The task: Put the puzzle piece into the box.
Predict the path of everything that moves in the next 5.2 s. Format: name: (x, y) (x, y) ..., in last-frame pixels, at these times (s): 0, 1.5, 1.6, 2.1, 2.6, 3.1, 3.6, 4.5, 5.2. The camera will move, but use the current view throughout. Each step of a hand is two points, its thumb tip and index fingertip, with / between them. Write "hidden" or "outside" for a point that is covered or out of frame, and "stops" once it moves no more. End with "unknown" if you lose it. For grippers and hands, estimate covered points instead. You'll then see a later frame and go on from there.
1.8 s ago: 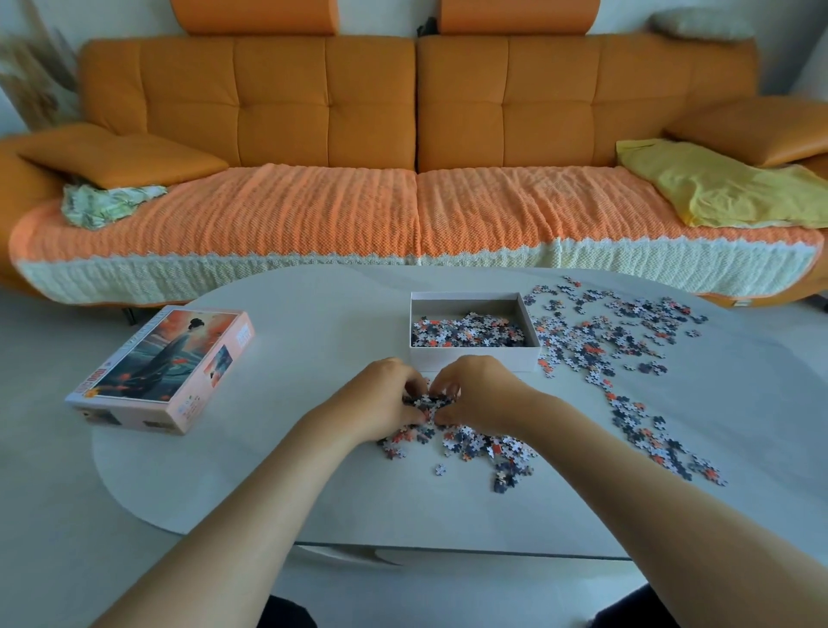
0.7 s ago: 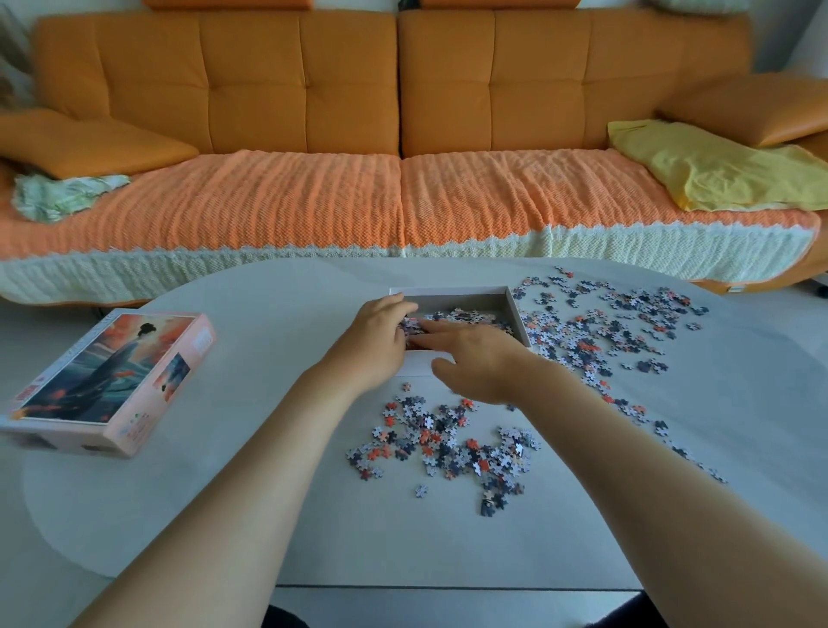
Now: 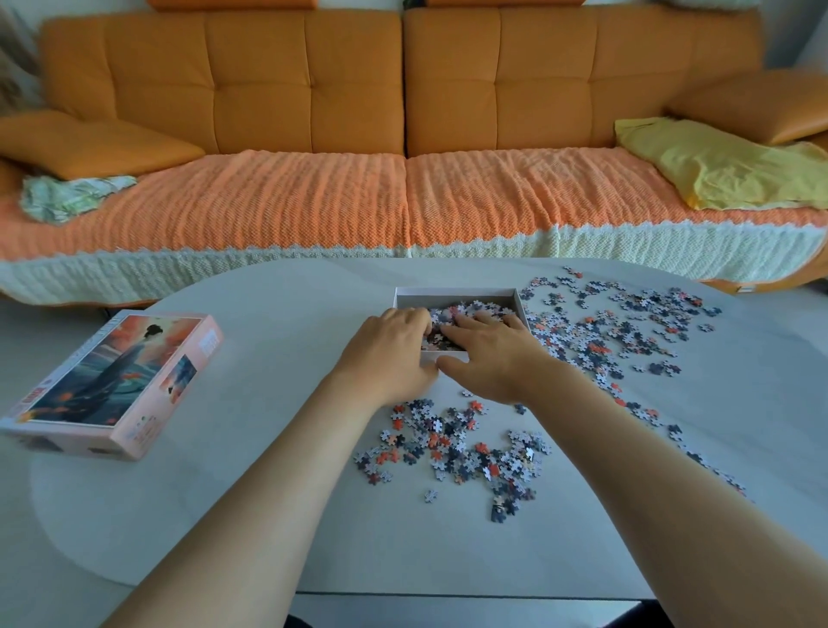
handful of puzzle pieces: hidden (499, 454) (503, 447) (511, 438) (486, 430) (464, 425) (458, 356) hidden hidden
handful of puzzle pieces: hidden hidden hidden hidden hidden hidden hidden (419, 443) (443, 434)
left hand: (438, 355)/(426, 334) (511, 482)/(486, 387) (509, 471)/(486, 382) (530, 460)/(521, 401) (493, 451)/(480, 388) (463, 434)/(467, 405) (458, 360)/(462, 356) (414, 381)/(415, 370) (455, 470)/(438, 384)
right hand: (438, 353)/(440, 322) (544, 416)/(493, 399) (543, 409)/(491, 404) (529, 464)/(515, 419) (497, 458)/(493, 404) (478, 439)/(467, 413) (475, 375)/(464, 363) (446, 382)/(422, 382) (493, 421)/(467, 402)

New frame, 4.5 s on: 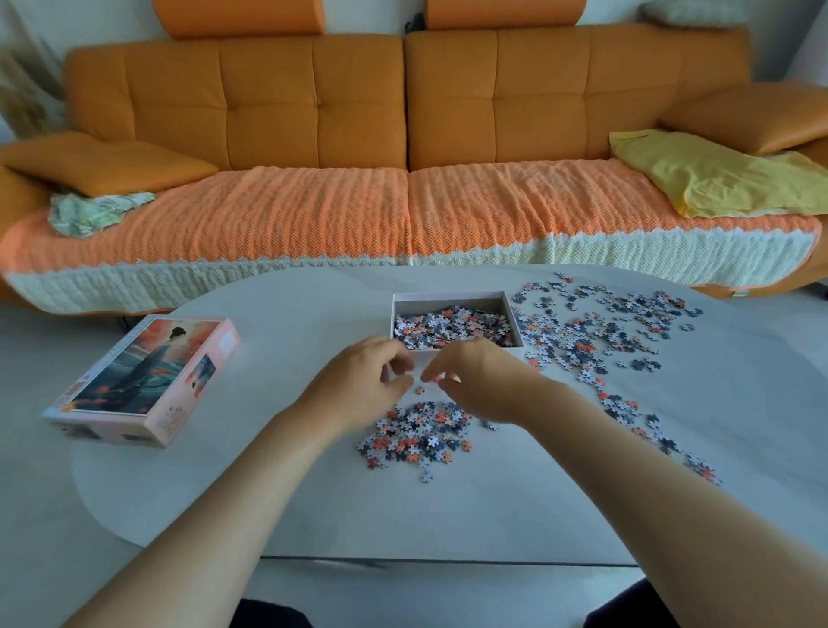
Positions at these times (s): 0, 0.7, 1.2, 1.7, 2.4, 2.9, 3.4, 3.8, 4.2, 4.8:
handful of puzzle pieces: (418, 431) (439, 423) (418, 423) (421, 401) (442, 325) (447, 327) hidden hidden hidden hidden
handful of puzzle pieces: hidden hidden hidden hidden (422, 410) (422, 410) (422, 410) (411, 423) (412, 416) (398, 413)
left hand: (412, 374)/(413, 365) (450, 453)/(435, 378) (403, 460)/(392, 375) (426, 422)/(421, 391) (430, 334)/(428, 320) (435, 327)/(439, 312) (435, 415)/(450, 390) (384, 464)/(397, 386) (405, 422)/(411, 372) (397, 412)/(395, 368)
right hand: (442, 376)/(420, 376) (485, 411)/(461, 395) (429, 450)/(439, 381) (434, 412)/(426, 394) (465, 333)/(462, 327) (467, 325)/(456, 314) (471, 393)/(443, 392) (461, 444)/(452, 390) (446, 416)/(433, 375) (423, 431)/(419, 371)

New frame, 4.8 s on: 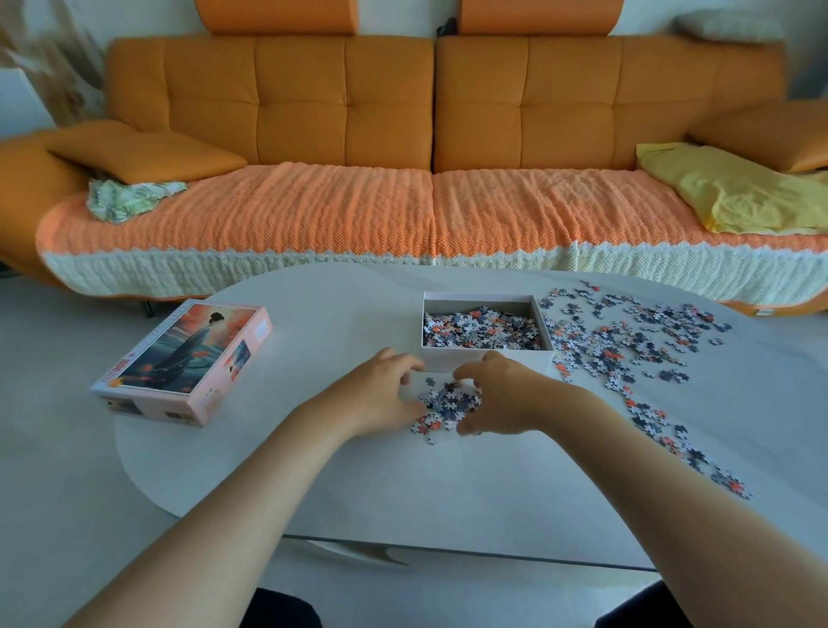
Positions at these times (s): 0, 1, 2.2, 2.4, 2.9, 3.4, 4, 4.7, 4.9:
handful of puzzle pieces: hidden hidden (451, 415) (451, 415) (451, 415) (456, 423) (448, 417) (447, 408) (452, 384)
left hand: (429, 407)/(427, 364) (442, 414)/(443, 400) (481, 357)/(485, 321) (480, 363)/(483, 324) (453, 367)/(456, 366) (447, 417)/(444, 377) (432, 427)/(433, 384) (442, 408)/(445, 399) (447, 388)/(451, 381)
right hand: (454, 427)/(449, 369) (450, 418)/(453, 408) (506, 358)/(477, 336) (501, 348)/(481, 326) (490, 358)/(459, 363) (480, 401)/(460, 377) (461, 436)/(466, 380) (464, 411)/(457, 411) (465, 394)/(461, 395)

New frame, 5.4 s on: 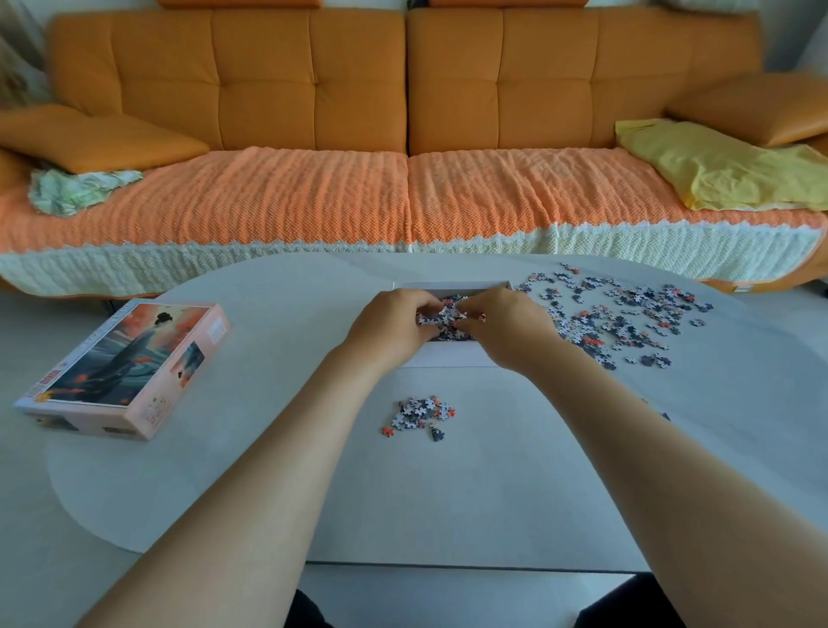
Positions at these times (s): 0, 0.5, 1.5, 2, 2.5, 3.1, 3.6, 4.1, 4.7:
handful of puzzle pieces: (419, 413) (419, 413) (416, 410) (413, 405) (427, 339) (430, 320) hidden hidden hidden
few puzzle pieces: hidden hidden hidden hidden (428, 405) (428, 405) (427, 407) (436, 411) (481, 318)
left hand: (437, 326)/(441, 304) (416, 398)/(417, 380) (418, 422)/(419, 413) (424, 421)/(421, 403) (429, 352)/(427, 343) (424, 331)/(428, 318) (418, 415)/(420, 403) (420, 411)/(422, 407) (418, 355)/(426, 357)
right hand: (458, 317)/(449, 309) (436, 388)/(422, 381) (416, 427)/(425, 391) (422, 424)/(430, 413) (437, 354)/(439, 346) (456, 320)/(437, 320) (433, 412)/(427, 393) (436, 413)/(439, 412) (469, 319)/(460, 318)

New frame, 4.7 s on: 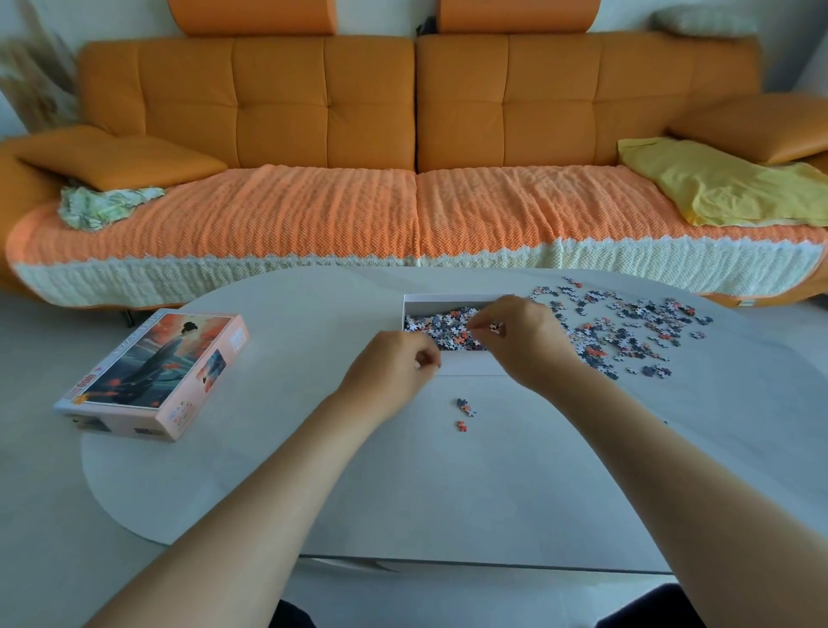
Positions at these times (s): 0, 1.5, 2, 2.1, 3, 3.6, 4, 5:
handful of puzzle pieces: hidden hidden hidden hidden (603, 441) (582, 434) stops
left hand: (429, 364)/(437, 365) (446, 331)/(447, 330) (460, 360)/(458, 328) (453, 360)/(450, 323) (676, 496)/(629, 379) (547, 347)/(548, 310) (552, 350)/(554, 322) (478, 325)/(493, 311)
right hand: (477, 330)/(469, 329) (499, 322)/(494, 341) (465, 358)/(466, 328) (460, 360)/(461, 330) (637, 410)/(634, 372) (567, 365)/(562, 331) (560, 353)/(546, 324) (539, 366)/(523, 373)

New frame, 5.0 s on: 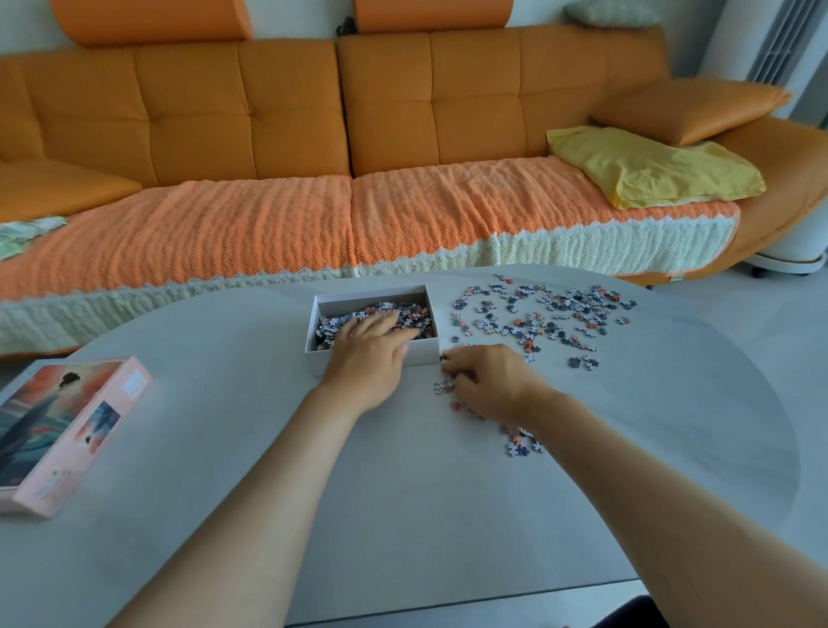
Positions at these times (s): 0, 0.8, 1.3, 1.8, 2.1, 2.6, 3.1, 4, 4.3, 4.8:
handful of puzzle pieces: (515, 435) (519, 420) (500, 411) (490, 411) (467, 414) (395, 425) (407, 429) (411, 423) (403, 409) (392, 340)
open white puzzle box: (373, 328) (373, 328) (373, 328) (373, 328) (373, 328) (373, 328) (381, 340) (398, 353) stops
left hand: (401, 338)/(417, 320) (509, 411)/(497, 366) (515, 430)/(493, 365) (511, 439)/(485, 365) (497, 448)/(468, 368) (392, 412)/(393, 369) (365, 383)/(362, 336) (405, 440)/(413, 419) (394, 419)/(400, 412) (377, 343)/(382, 327)
right hand: (465, 375)/(451, 383) (542, 370)/(540, 339) (516, 373)/(501, 347) (515, 387)/(504, 360) (473, 407)/(476, 366) (403, 397)/(389, 381) (433, 362)/(409, 345) (413, 442)/(414, 429) (413, 417)/(406, 412) (408, 339)/(398, 352)

